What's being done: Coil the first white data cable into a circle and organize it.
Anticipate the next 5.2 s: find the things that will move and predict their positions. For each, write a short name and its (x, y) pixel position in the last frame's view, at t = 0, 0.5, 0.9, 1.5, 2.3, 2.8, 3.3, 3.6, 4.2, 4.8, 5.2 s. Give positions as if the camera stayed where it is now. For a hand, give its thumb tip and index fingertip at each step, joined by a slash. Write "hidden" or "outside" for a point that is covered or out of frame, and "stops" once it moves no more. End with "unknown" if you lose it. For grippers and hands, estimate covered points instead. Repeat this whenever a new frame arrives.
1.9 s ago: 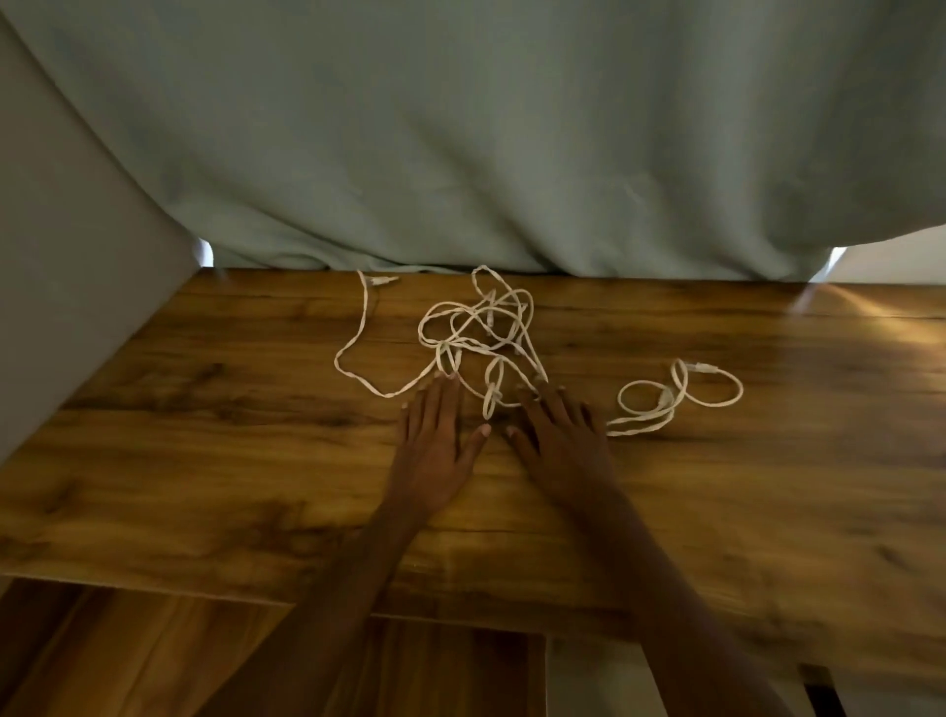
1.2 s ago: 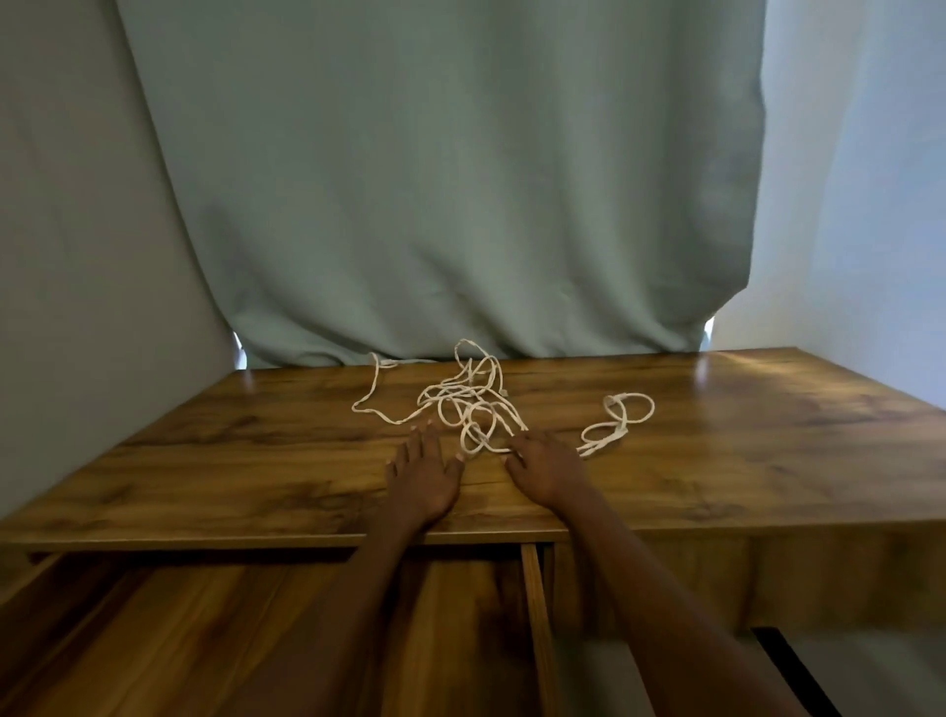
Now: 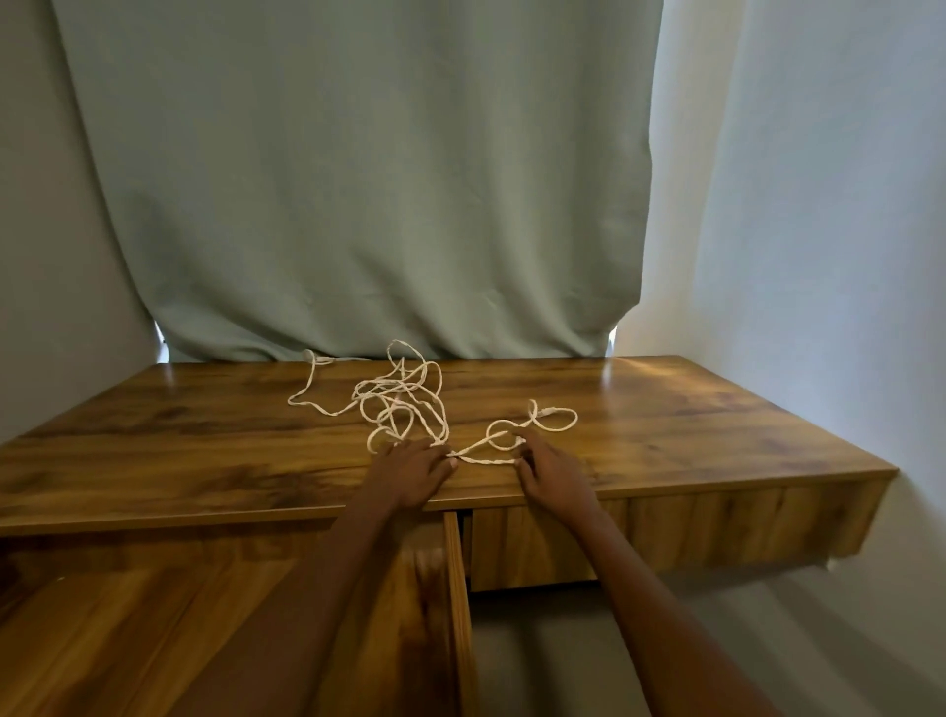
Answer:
white data cable: (473, 451) (423, 436) (424, 431) (439, 404) (355, 409) (306, 417) (303, 417) (296, 428) (309, 397) (297, 418) (326, 394)
left hand: (453, 461)/(446, 447) (389, 445)/(384, 432) (414, 460)/(430, 461) (442, 423)/(453, 438) (305, 411)/(322, 413) (220, 442)/(231, 454) (115, 439)/(120, 455) (140, 445)/(152, 457) (165, 370)/(167, 408) (118, 336)/(163, 364) (228, 392)/(214, 476)
right hand: (519, 461)/(515, 435) (513, 443)/(503, 428) (532, 450)/(520, 439) (484, 415)/(481, 415) (410, 432)/(404, 411) (328, 452)/(323, 414) (344, 442)/(382, 414) (378, 433)/(377, 410) (232, 413)/(231, 423) (250, 442)/(262, 449) (266, 409)/(279, 412)

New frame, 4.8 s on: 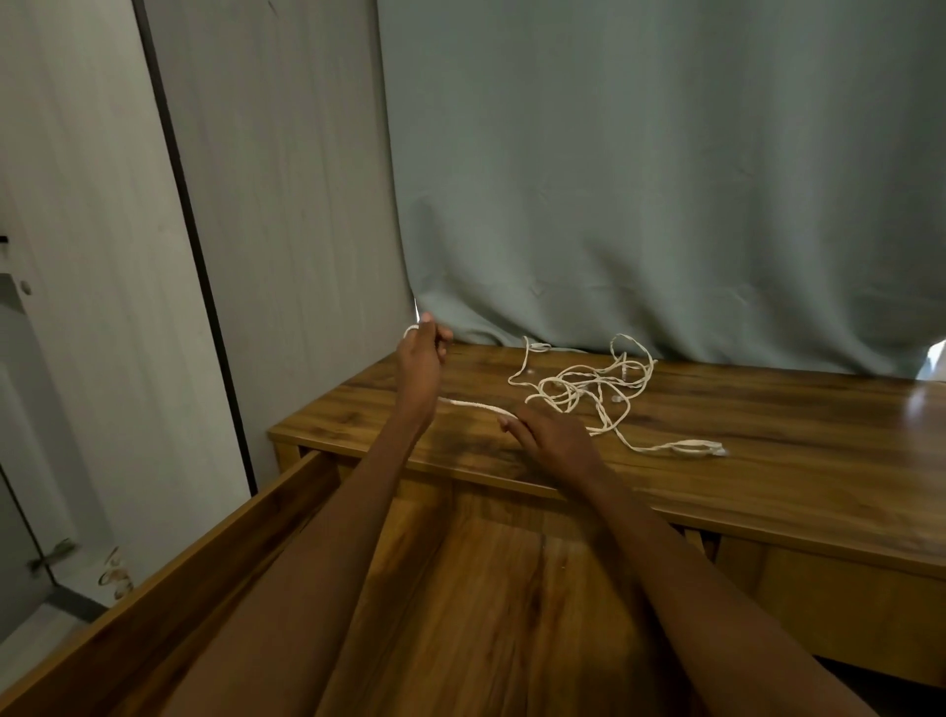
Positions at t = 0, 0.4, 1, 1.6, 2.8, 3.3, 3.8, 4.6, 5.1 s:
white data cable: (540, 402) (566, 383) (536, 404) (541, 396) (560, 393) (560, 402) (557, 402) (555, 390) (549, 360)
white data cable: (599, 377) (599, 377) (599, 377) (599, 377) (599, 377) (599, 377) (599, 377) (622, 364) (614, 376)
left hand: (424, 318)/(451, 342) (495, 372)/(479, 442) (427, 314)/(445, 330) (521, 387)/(496, 449) (486, 329)/(506, 340) (491, 323)/(502, 324) (498, 383)/(485, 402) (482, 394)/(478, 411) (447, 417)/(445, 429)
right hand: (504, 418)/(509, 426) (519, 391)/(525, 394) (520, 425)/(518, 425) (547, 397)/(544, 396) (574, 373)/(574, 371) (618, 404)/(605, 394) (613, 389)/(605, 378) (597, 388)/(584, 380) (644, 378)/(639, 365)

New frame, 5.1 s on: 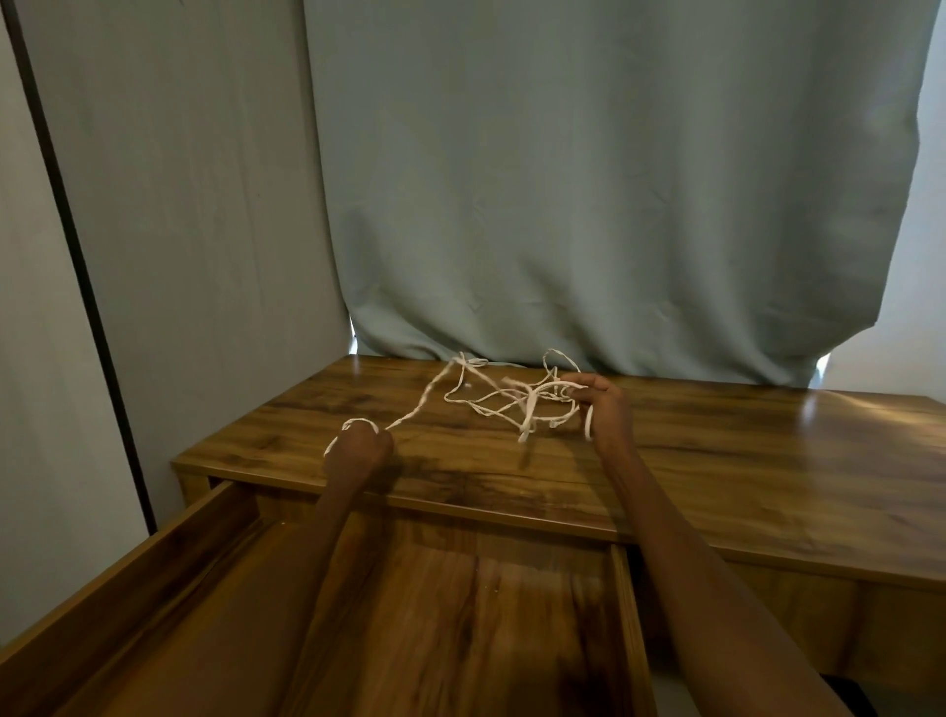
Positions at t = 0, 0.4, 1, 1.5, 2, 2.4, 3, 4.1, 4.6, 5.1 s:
white data cable: (480, 377) (459, 401) (465, 383) (463, 372) (470, 326) (430, 350) (363, 389) (429, 371) (363, 381) (413, 423)
white data cable: (541, 395) (553, 393) (557, 396) (551, 411) stops
left hand: (376, 439)/(374, 452) (356, 434)/(355, 447) (385, 401)/(400, 414) (436, 400)/(443, 413) (355, 371)/(384, 374) (368, 367)/(347, 401) (315, 314)/(335, 343) (418, 347)/(379, 384) (343, 336)/(364, 368) (433, 378)/(410, 450)
right hand: (572, 394)/(567, 382) (614, 382)/(602, 379) (601, 423)/(613, 404) (461, 408)/(464, 390) (530, 352)/(518, 346) (506, 393)/(503, 331) (417, 435)/(413, 433) (440, 404)/(452, 426) (422, 468)/(428, 470) (446, 401)/(446, 387)

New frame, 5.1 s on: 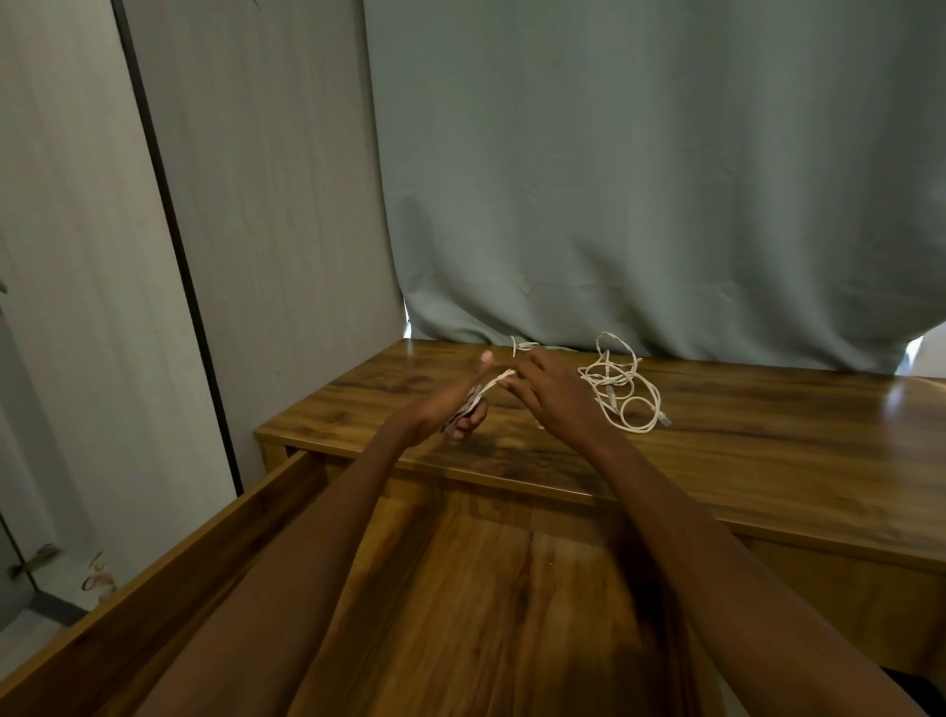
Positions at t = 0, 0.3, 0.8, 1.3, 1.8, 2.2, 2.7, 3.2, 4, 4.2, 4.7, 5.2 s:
white data cable: (473, 399) (489, 394) (445, 359) (442, 333) (466, 375) (436, 371) (460, 381) (439, 381) (455, 426) (461, 452) (468, 412) (470, 410)
left hand: (492, 356)/(470, 424) (504, 373)/(466, 397) (424, 316)/(434, 335) (476, 324)/(469, 359) (500, 383)/(484, 411) (461, 367)/(471, 381) (482, 382)/(496, 395) (462, 380)/(473, 392) (476, 386)/(482, 449) (492, 423)/(465, 462) (474, 393)/(439, 418) (477, 391)/(450, 418)
right hand: (504, 378)/(503, 365) (514, 382)/(503, 363) (529, 410)/(522, 405) (510, 378)/(499, 371) (531, 383)/(531, 388) (585, 410)/(567, 406) (544, 415)/(537, 414) (583, 393)/(581, 381) (513, 378)/(502, 379) (522, 384)/(517, 387) (500, 396)/(480, 406) (484, 406)/(482, 415)

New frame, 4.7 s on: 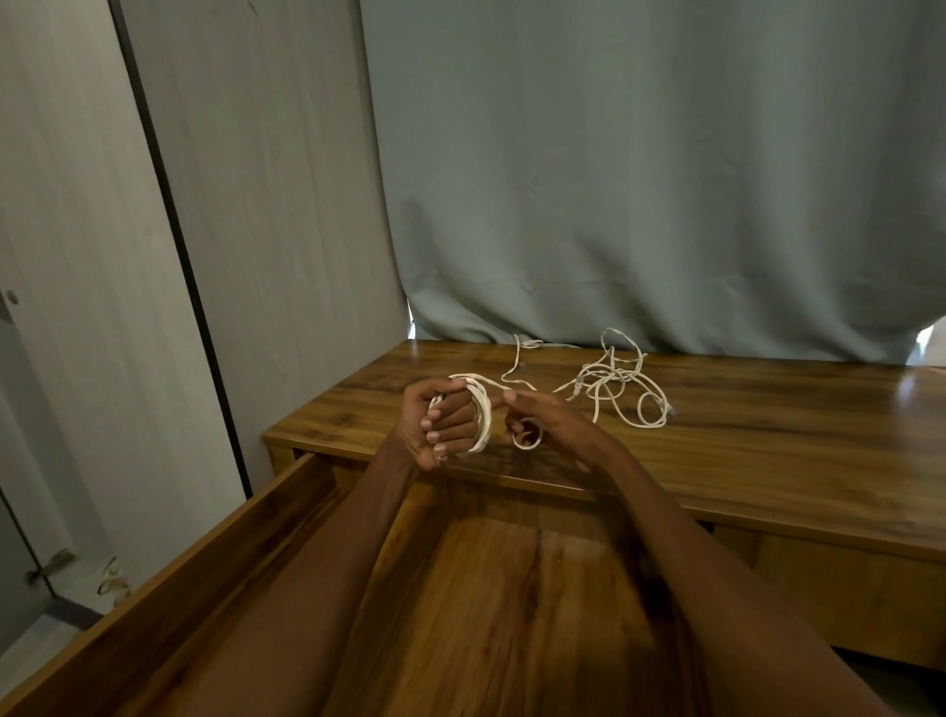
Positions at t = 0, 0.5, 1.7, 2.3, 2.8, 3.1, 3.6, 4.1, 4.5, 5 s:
white data cable: (473, 411) (475, 410) (493, 426) (498, 409) (509, 412) (509, 410) (518, 409) (516, 406) (502, 405) (485, 419)
left hand: (479, 392)/(445, 418) (482, 390)/(455, 418) (496, 397)/(494, 425) (491, 384)/(491, 412) (504, 389)/(511, 413) (500, 385)/(510, 401) (504, 391)/(509, 397) (504, 391)/(513, 411) (485, 385)/(492, 414) (480, 407)/(485, 430)
right hand: (505, 395)/(485, 405) (489, 405)/(488, 414) (581, 410)/(551, 407) (553, 402)/(546, 400) (533, 415)/(529, 408) (533, 421)/(521, 405) (540, 398)/(535, 385) (504, 417)/(535, 366) (535, 415)/(544, 375) (578, 390)/(566, 382)

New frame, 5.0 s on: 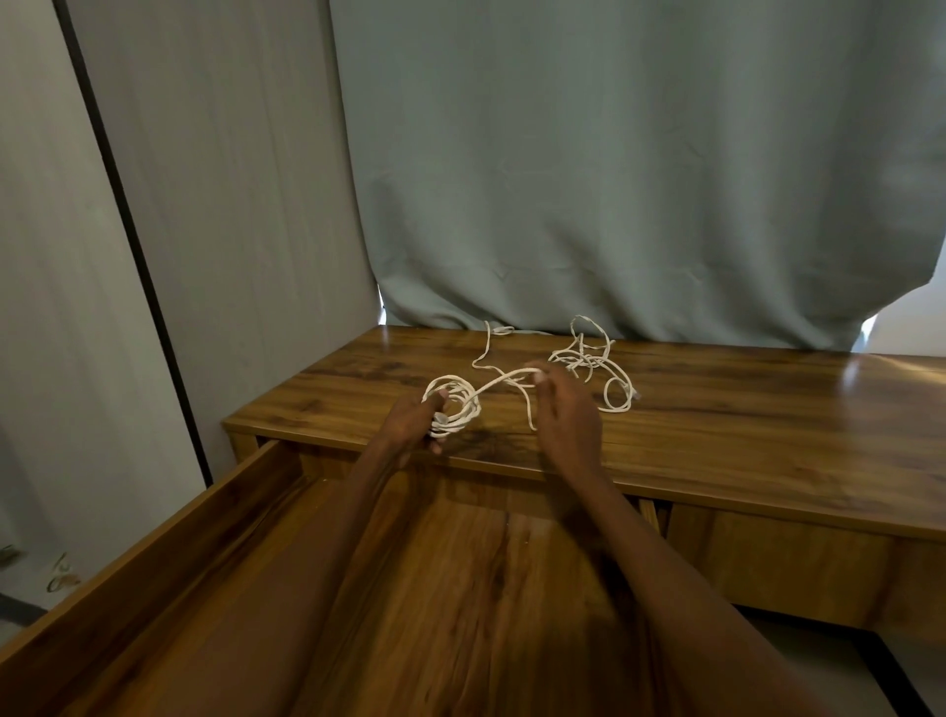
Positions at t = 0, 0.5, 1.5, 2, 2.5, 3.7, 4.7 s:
white data cable: (454, 404) (485, 413) (481, 393) (477, 400) (483, 417) (465, 411) (488, 412)
left hand: (449, 392)/(454, 414) (485, 393)/(485, 416) (471, 372)/(475, 380) (463, 383)/(468, 396) (477, 399)/(479, 422) (448, 391)/(453, 400) (475, 393)/(478, 419)
right hand: (545, 374)/(534, 367) (609, 367)/(596, 354) (499, 406)/(501, 370) (522, 378)/(510, 374) (578, 358)/(565, 363) (489, 415)/(470, 391) (549, 371)/(540, 373)

